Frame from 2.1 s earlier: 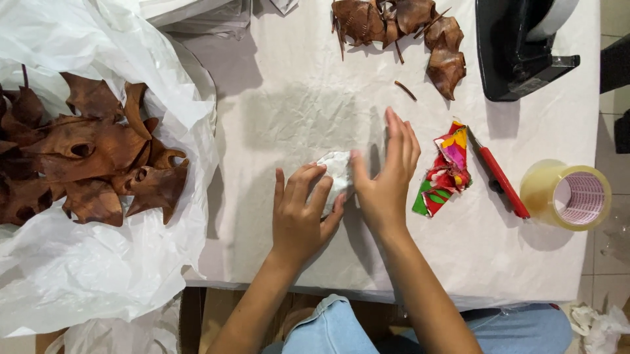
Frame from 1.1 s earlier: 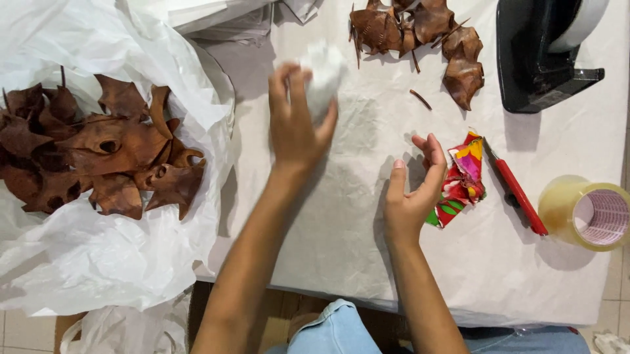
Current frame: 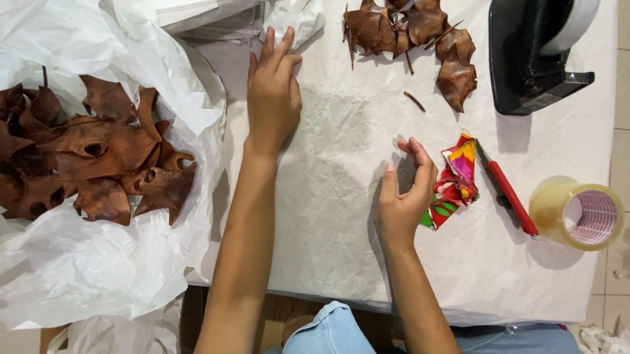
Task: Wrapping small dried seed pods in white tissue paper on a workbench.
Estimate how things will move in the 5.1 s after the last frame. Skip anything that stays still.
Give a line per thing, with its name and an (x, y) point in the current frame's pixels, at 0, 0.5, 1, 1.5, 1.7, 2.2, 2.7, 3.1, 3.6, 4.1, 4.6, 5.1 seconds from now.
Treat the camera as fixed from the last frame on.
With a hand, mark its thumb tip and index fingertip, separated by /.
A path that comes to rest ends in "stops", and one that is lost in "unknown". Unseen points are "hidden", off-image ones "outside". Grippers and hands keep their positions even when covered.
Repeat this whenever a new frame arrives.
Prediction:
white tissue-wrapped bundle: (296, 19) (297, 39) stops
white tissue paper sheet: hidden hidden hidden outside outside outside outside outside outside (381, 243) (374, 201) (358, 186)
left hand: (287, 74)/(301, 67) (346, 149)/(337, 107) (294, 268)/(296, 231) (233, 335)/(245, 303) (200, 348)/(204, 339) outside outside outside outside (220, 340)/(211, 352) (305, 211)/(310, 204) (315, 197)/(314, 168)
right hand: (393, 167)/(412, 141) (342, 163)/(363, 130) (295, 253)/(305, 204) (272, 306)/(234, 271) (254, 315)/(219, 284) (248, 319)/(218, 284) (255, 312)/(228, 279) (257, 312)/(230, 279) (273, 314)/(241, 280) (336, 288)/(343, 235) (503, 227)/(544, 206) (490, 211)/(500, 192)

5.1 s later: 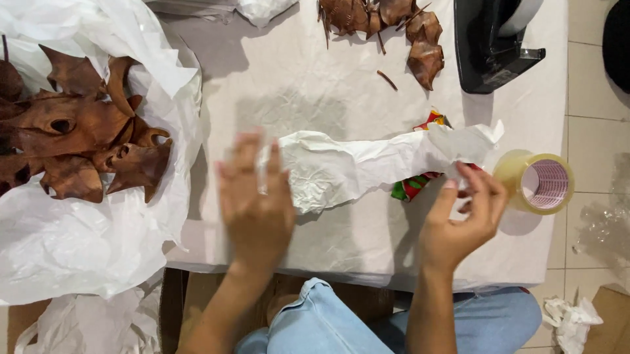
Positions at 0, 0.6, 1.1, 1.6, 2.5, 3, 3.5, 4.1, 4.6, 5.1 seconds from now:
white tissue paper sheet: (330, 169) (302, 165) (299, 161) (299, 157) (290, 151) (289, 152) (290, 150) (290, 148) (325, 147) (316, 116)
narrow white tissue scrap: hidden hidden hidden hidden (467, 162) (469, 176) (517, 163) (482, 87) stops
left hand: (283, 172)/(280, 143) (344, 179)/(342, 143) (349, 154)/(359, 123) (345, 156)/(360, 129) (361, 154)/(369, 121) (356, 155)/(366, 119) (359, 156)/(365, 119) (330, 212)/(304, 133) (287, 152)/(308, 140) (311, 148)/(287, 113)
right hand: (446, 182)/(454, 162) (359, 165)/(376, 134) (360, 134)/(371, 125) (372, 143)/(389, 141) (373, 148)/(379, 146) (405, 161)/(417, 158) (537, 143)/(523, 139) (399, 125)/(394, 102) (412, 154)/(426, 123) (323, 168)/(329, 135)

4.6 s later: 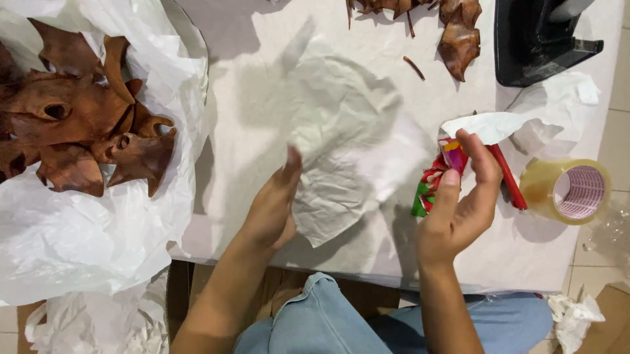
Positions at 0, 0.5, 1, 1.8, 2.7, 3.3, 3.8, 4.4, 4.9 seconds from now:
white tissue paper sheet: (345, 148) (337, 113) (334, 115) (325, 115) (328, 111) (331, 120) (322, 121) stops
brown dried seed pod: (459, 50) (459, 50) (459, 50) (459, 50) (459, 50) (459, 50) (448, 44) (392, 81) (319, 146)
left hand: (303, 155)/(325, 139) (330, 151)/(305, 111) (342, 174)/(315, 117) (319, 187)/(271, 131) (327, 159)/(336, 117) (322, 139)/(321, 99) (322, 138)/(318, 97) (305, 138)/(311, 94) (282, 138)/(294, 92)
right hand: (451, 170)/(470, 134) (341, 171)/(350, 135) (370, 158)/(402, 114) (339, 136)/(338, 101) (328, 147)/(338, 102) (411, 90)/(425, 52) (448, 68)/(460, 32) (403, 100)/(410, 70) (335, 148)/(323, 133)

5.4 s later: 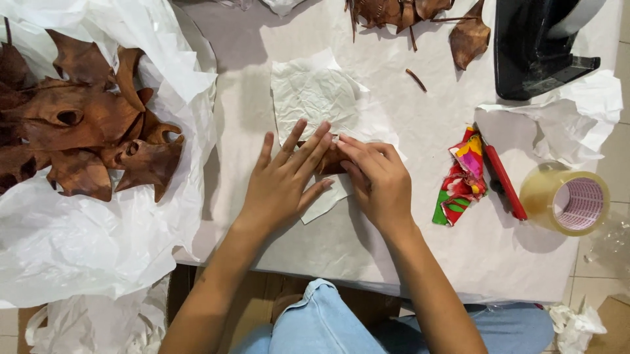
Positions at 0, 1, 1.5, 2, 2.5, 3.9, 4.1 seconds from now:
brown dried seed pod: (328, 158) (326, 157) (327, 154) (329, 152) (331, 149) (320, 152) (317, 151)
left hand: (335, 182)/(331, 136) (307, 205)/(317, 197) (338, 153)/(335, 150) (335, 153)/(332, 152) (319, 145)/(300, 117) (340, 189)/(349, 150) (342, 189)/(348, 150)
right hand: (344, 160)/(336, 141) (350, 166)/(331, 156) (352, 166)/(339, 163) (340, 159)/(349, 166) (339, 159)/(351, 166) (352, 171)/(357, 174) (347, 157)/(355, 162)

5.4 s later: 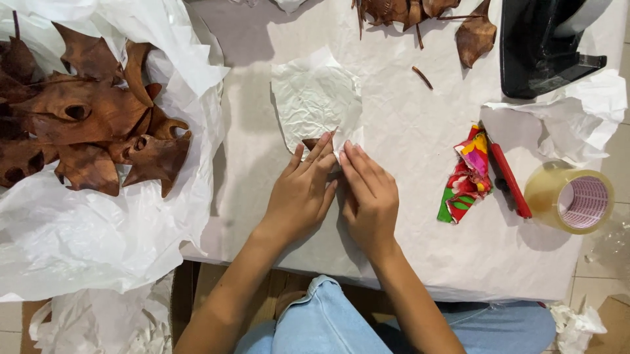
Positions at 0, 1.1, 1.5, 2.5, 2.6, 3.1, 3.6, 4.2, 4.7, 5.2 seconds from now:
white tissue paper sheet: (321, 113) (327, 114) (337, 118) (340, 139) (339, 139) (338, 144) (340, 129) (337, 124) (337, 127) (341, 135)
left hand: (337, 181)/(338, 152) (303, 135)/(295, 126) (313, 143)/(312, 123) (329, 176)/(334, 145) (326, 170)/(332, 145) (332, 165)/(332, 148) (339, 118)/(332, 123) (331, 97)/(311, 103) (331, 103)/(306, 94) (344, 144)/(334, 120)
right hand: (343, 174)/(336, 154) (337, 181)/(329, 154) (338, 181)/(329, 154) (339, 177)/(350, 162) (341, 172)/(346, 155) (351, 168)/(345, 153) (352, 126)/(362, 123) (346, 110)/(361, 111) (347, 117)/(360, 114) (352, 134)/(369, 133)

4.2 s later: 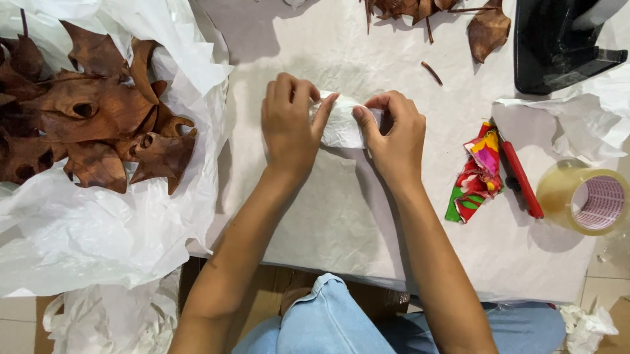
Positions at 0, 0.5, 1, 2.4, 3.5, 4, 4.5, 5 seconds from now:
white tissue paper sheet: (342, 121) (342, 124) (346, 132) (354, 186) (362, 162) (351, 117) stops
left hand: (335, 93)/(315, 100) (335, 99)/(310, 90) (349, 141)/(339, 116) (343, 179)/(355, 176) (358, 162)/(363, 162) (356, 139)/(349, 154) stops
right hand: (351, 106)/(366, 107) (352, 113)/(366, 110) (357, 131)/(374, 130) (364, 184)/(356, 176) (398, 154)/(406, 135) outside outside (597, 66)/(613, 72)

